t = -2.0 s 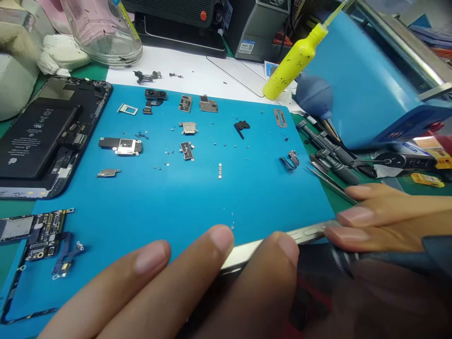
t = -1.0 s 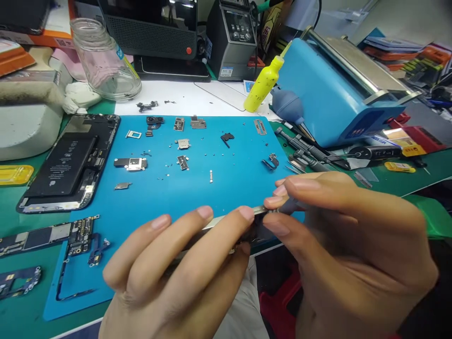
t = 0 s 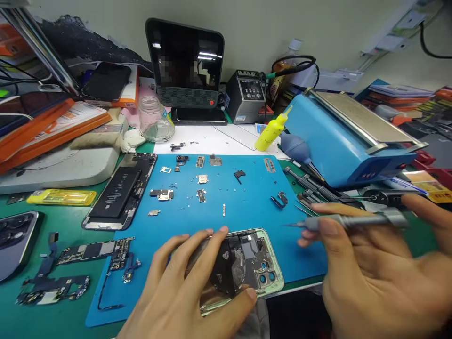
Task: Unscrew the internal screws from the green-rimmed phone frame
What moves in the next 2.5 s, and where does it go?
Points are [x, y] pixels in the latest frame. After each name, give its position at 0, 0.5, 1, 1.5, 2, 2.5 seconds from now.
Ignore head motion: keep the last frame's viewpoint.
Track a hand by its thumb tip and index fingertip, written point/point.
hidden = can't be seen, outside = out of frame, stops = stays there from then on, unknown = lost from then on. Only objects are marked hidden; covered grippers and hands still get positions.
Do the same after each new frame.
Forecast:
green-rimmed phone frame: [232, 268] [234, 254] [226, 256] stops
gray precision screwdriver: [350, 222] [288, 201] [289, 257] [285, 262] [282, 261] [292, 249]
left hand: [216, 275]/[223, 231] [227, 274]/[255, 267] [235, 295]/[260, 271] [241, 286]/[258, 271] [243, 291]/[256, 270] [242, 295]/[253, 272]
right hand: [309, 214]/[386, 186] [281, 202]/[297, 186] [287, 246]/[303, 204] [278, 251]/[300, 209] [271, 250]/[296, 210] [291, 244]/[307, 203]

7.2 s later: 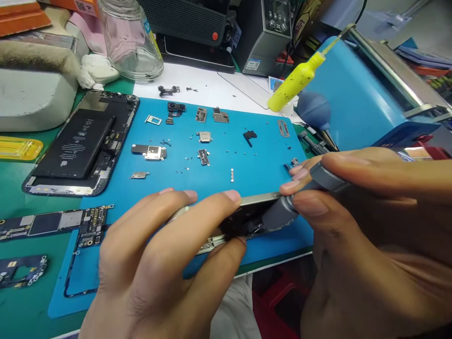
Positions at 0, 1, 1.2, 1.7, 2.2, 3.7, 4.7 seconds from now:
green-rimmed phone frame: [230, 221] [250, 224] [261, 230] [266, 230] [260, 227] [249, 228] [249, 235]
gray precision screwdriver: hidden [367, 185] [364, 183] [370, 188] [370, 186] [369, 185] [256, 178]
left hand: [213, 257]/[243, 246] [219, 245]/[223, 230] [243, 258]/[234, 216] [248, 233]/[256, 204] [253, 233]/[260, 205] [258, 235]/[257, 210] [239, 244]/[243, 220]

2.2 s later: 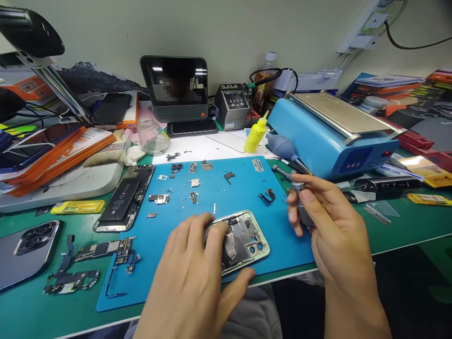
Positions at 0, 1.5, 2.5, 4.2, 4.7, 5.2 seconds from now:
green-rimmed phone frame: [226, 245] [220, 247] [217, 251] [197, 250] stops
gray precision screwdriver: [302, 205] [298, 205] [227, 208] hidden [245, 293] [215, 237]
left hand: [234, 256]/[229, 229] [237, 257]/[227, 233] [220, 265]/[216, 241] [173, 330]/outside [175, 319]/[179, 297] [183, 258]/[196, 235]
right hand: [298, 187]/[291, 176] [290, 185]/[288, 175] [231, 202]/[211, 203] unknown

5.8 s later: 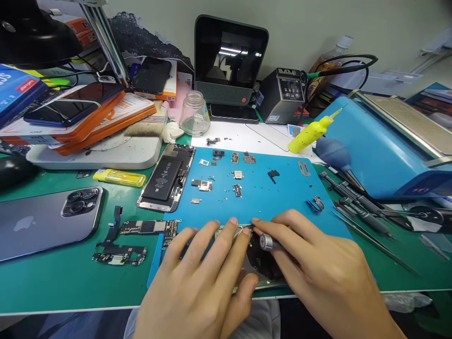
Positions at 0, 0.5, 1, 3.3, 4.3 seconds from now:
green-rimmed phone frame: [254, 256] [255, 256] [254, 256] hidden [272, 255]
gray precision screwdriver: [270, 243] [267, 243] [265, 245] [382, 215] [291, 209]
right hand: [278, 230]/[256, 223] [270, 230]/[257, 226] [269, 230]/[254, 226] [363, 217]/[387, 186] [282, 210]/[270, 185]

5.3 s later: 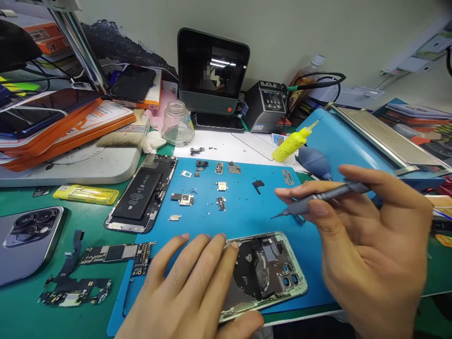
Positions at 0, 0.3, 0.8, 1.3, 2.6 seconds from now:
gray precision screwdriver: [321, 199] [285, 205] [294, 210] [294, 254] [289, 254]
left hand: [259, 300]/[237, 250] [258, 299]/[237, 251] [265, 309]/[236, 247] [229, 269]/[237, 245] [224, 270]/[237, 247]
right hand: [306, 195]/[336, 162] [276, 204]/[294, 185] [284, 207]/[303, 176] [303, 248]/[321, 211] [292, 248]/[318, 210]

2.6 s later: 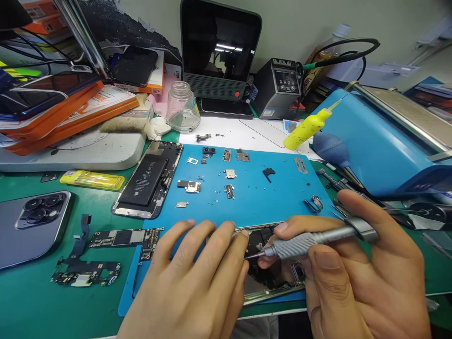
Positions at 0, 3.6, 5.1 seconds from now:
green-rimmed phone frame: [256, 265] [263, 275] hidden
left hand: [234, 258]/[248, 235] [250, 276]/[243, 234] unknown

